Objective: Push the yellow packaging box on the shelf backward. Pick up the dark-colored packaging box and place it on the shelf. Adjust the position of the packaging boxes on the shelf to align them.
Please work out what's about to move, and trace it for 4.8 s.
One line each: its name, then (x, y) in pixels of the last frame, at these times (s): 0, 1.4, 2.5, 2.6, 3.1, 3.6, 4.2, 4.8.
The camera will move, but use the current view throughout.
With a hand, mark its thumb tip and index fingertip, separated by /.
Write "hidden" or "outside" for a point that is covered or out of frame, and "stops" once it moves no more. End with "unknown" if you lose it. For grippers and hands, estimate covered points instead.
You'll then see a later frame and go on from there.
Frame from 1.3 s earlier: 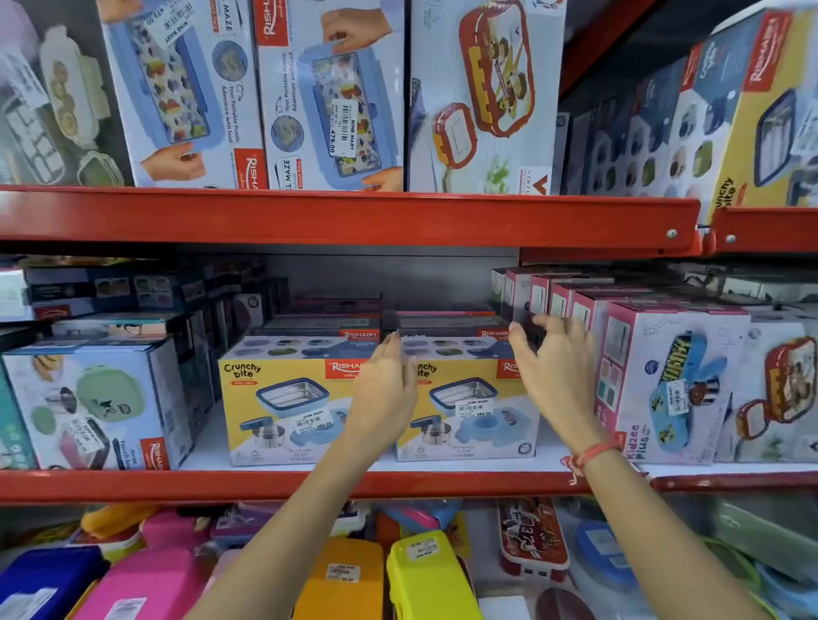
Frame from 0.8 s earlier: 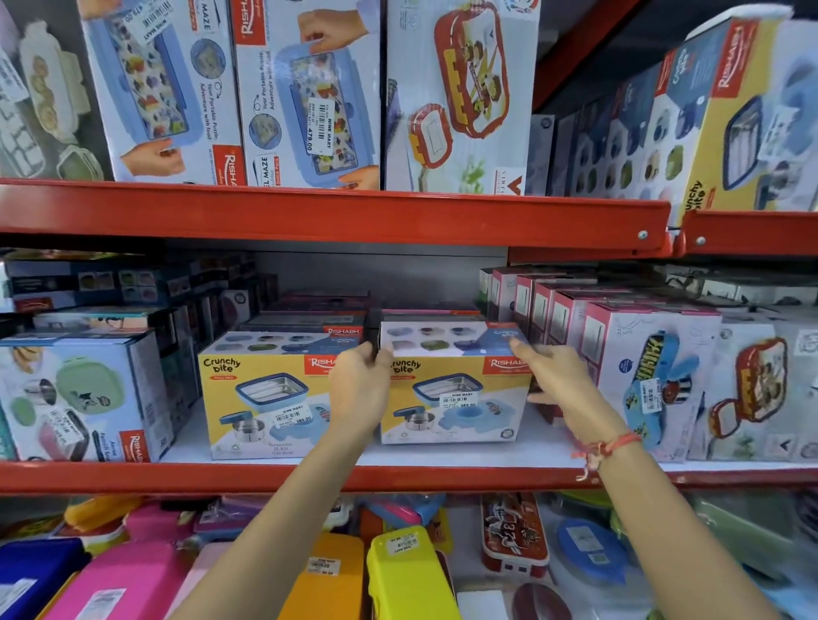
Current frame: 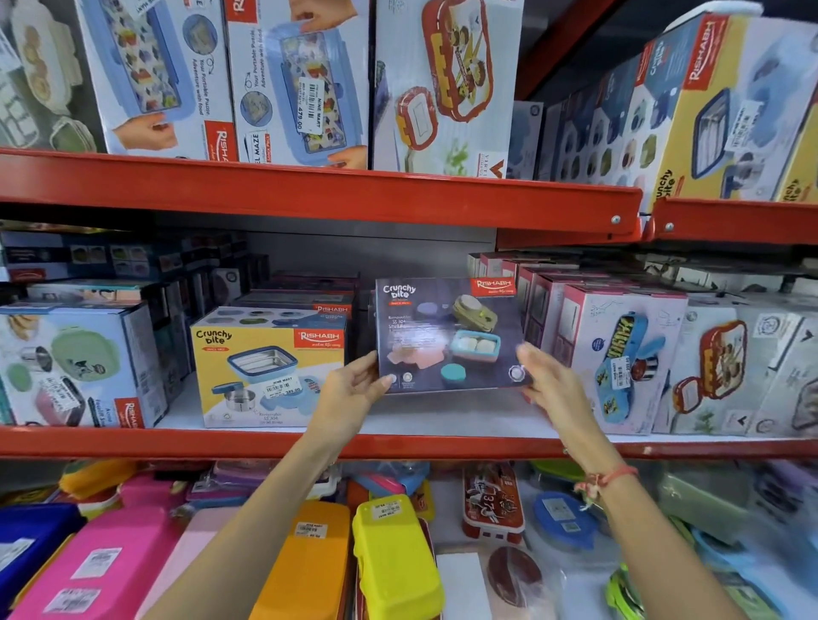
yellow and dark Crunchy Bite lunchbox carton: (450, 335) (431, 375) stops
yellow and dark Crunchy Bite lunchbox carton: (271, 371) (262, 370) (265, 347) (265, 351) (275, 369) (261, 371) (252, 378) (252, 378)
left hand: (391, 383)/(377, 354) (191, 307)/(189, 303) (206, 394)/(194, 362) (209, 402)/(187, 360) (225, 421)/(205, 386) (157, 363)/(170, 400) (136, 371)/(160, 410) (133, 390)/(160, 377)
right hand: (517, 355)/(518, 342) (327, 319)/(340, 345) (304, 386)/(329, 372) (301, 389)/(329, 365) (306, 405)/(335, 379) (323, 396)/(341, 376) (314, 410)/(338, 387) (358, 404)/(366, 389)

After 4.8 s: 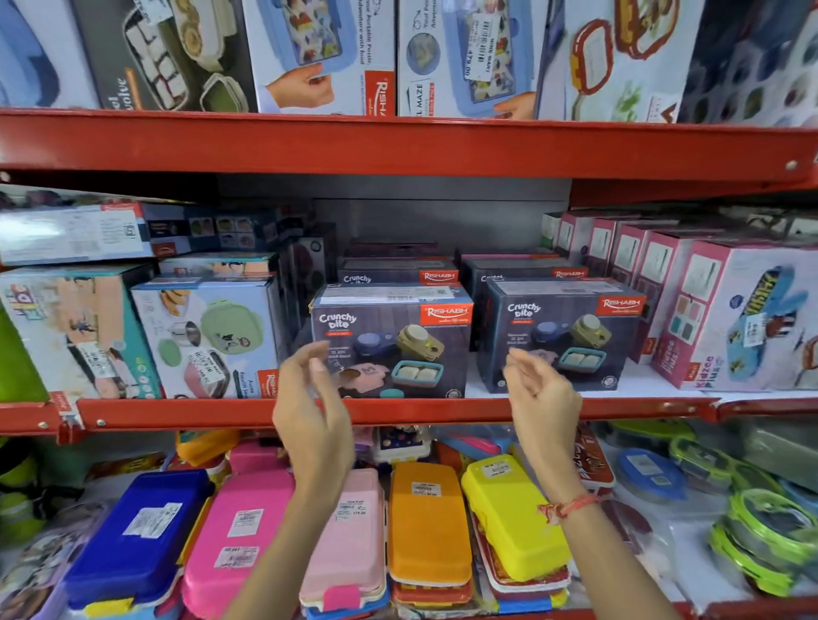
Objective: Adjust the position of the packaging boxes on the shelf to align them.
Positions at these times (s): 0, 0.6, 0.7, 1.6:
yellow and dark Crunchy Bite lunchbox carton: (562, 337) (567, 337) (571, 338) (582, 344)
left hand: (316, 360)/(329, 347) (505, 342)/(526, 359) (507, 338)/(533, 368) (532, 352)/(534, 389)
right hand: (510, 368)/(510, 353) (622, 363)/(644, 342) (620, 365)/(634, 345) (639, 372)/(652, 347)

